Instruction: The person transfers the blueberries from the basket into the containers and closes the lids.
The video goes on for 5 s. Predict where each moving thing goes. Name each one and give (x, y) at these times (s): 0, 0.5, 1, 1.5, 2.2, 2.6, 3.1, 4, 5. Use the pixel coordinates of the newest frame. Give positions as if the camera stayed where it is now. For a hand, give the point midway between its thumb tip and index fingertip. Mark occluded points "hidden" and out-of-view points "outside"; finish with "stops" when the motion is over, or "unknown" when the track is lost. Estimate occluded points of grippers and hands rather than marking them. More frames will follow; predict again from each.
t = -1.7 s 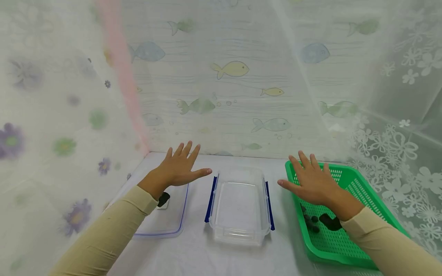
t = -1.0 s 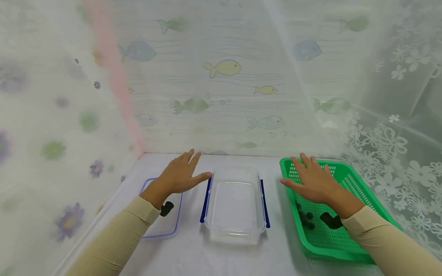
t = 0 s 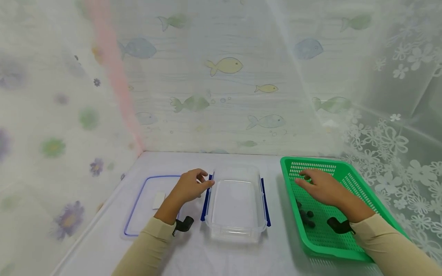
blueberry: (299, 205) (299, 205) (299, 205) (299, 205) (300, 204) (300, 204) (299, 203) (298, 194) (283, 180)
right hand: (294, 177) (301, 185) (303, 190) (300, 198) (297, 203) (297, 205) (296, 204) (298, 194) (281, 181)

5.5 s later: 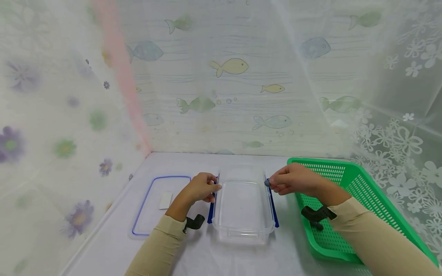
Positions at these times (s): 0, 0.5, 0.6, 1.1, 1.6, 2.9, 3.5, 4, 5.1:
blueberry: (267, 182) (255, 186) (253, 187) (221, 217) stops
right hand: (268, 183) (255, 187) (253, 187) (251, 187) (256, 186) (300, 188) (314, 196) (322, 206) (317, 215)

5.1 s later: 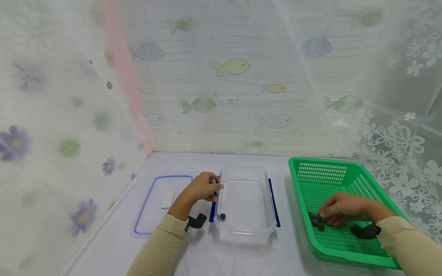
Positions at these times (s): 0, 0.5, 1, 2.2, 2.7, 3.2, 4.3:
blueberry: (319, 219) (319, 218) (319, 216) (318, 196) (306, 181) (283, 178) (261, 187)
right hand: (319, 215) (318, 216) (318, 214) (317, 195) (304, 180) (281, 177) (260, 187)

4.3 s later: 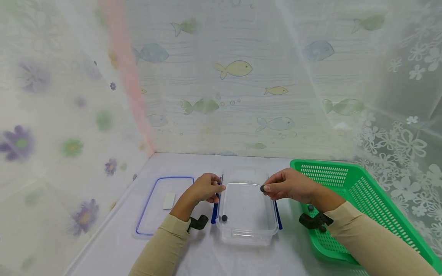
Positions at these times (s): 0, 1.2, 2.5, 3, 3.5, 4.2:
blueberry: (263, 189) (237, 238) stops
right hand: (262, 189) (281, 185) (307, 192) (309, 196) (311, 203) (311, 206)

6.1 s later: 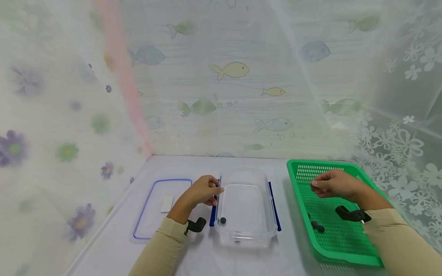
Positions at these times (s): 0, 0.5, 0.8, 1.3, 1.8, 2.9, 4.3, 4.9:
blueberry: (313, 186) (309, 178) (300, 176) (288, 176) (279, 180) (263, 186) (223, 236) (223, 236)
right hand: (310, 185) (307, 180) (297, 176) (285, 176) (277, 178) (261, 186) (279, 183) (301, 182)

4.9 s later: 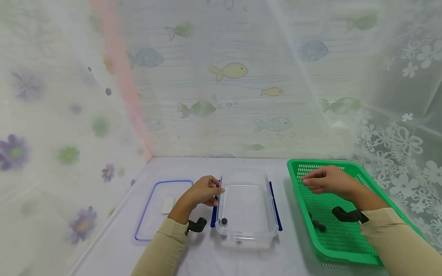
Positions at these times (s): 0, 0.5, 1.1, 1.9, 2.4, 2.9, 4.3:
blueberry: (310, 216) (310, 216) (310, 216) (310, 216) (310, 214) (312, 217) (308, 195)
right hand: (301, 181) (305, 194) (307, 202) (302, 205) (301, 205) (303, 211) (304, 195)

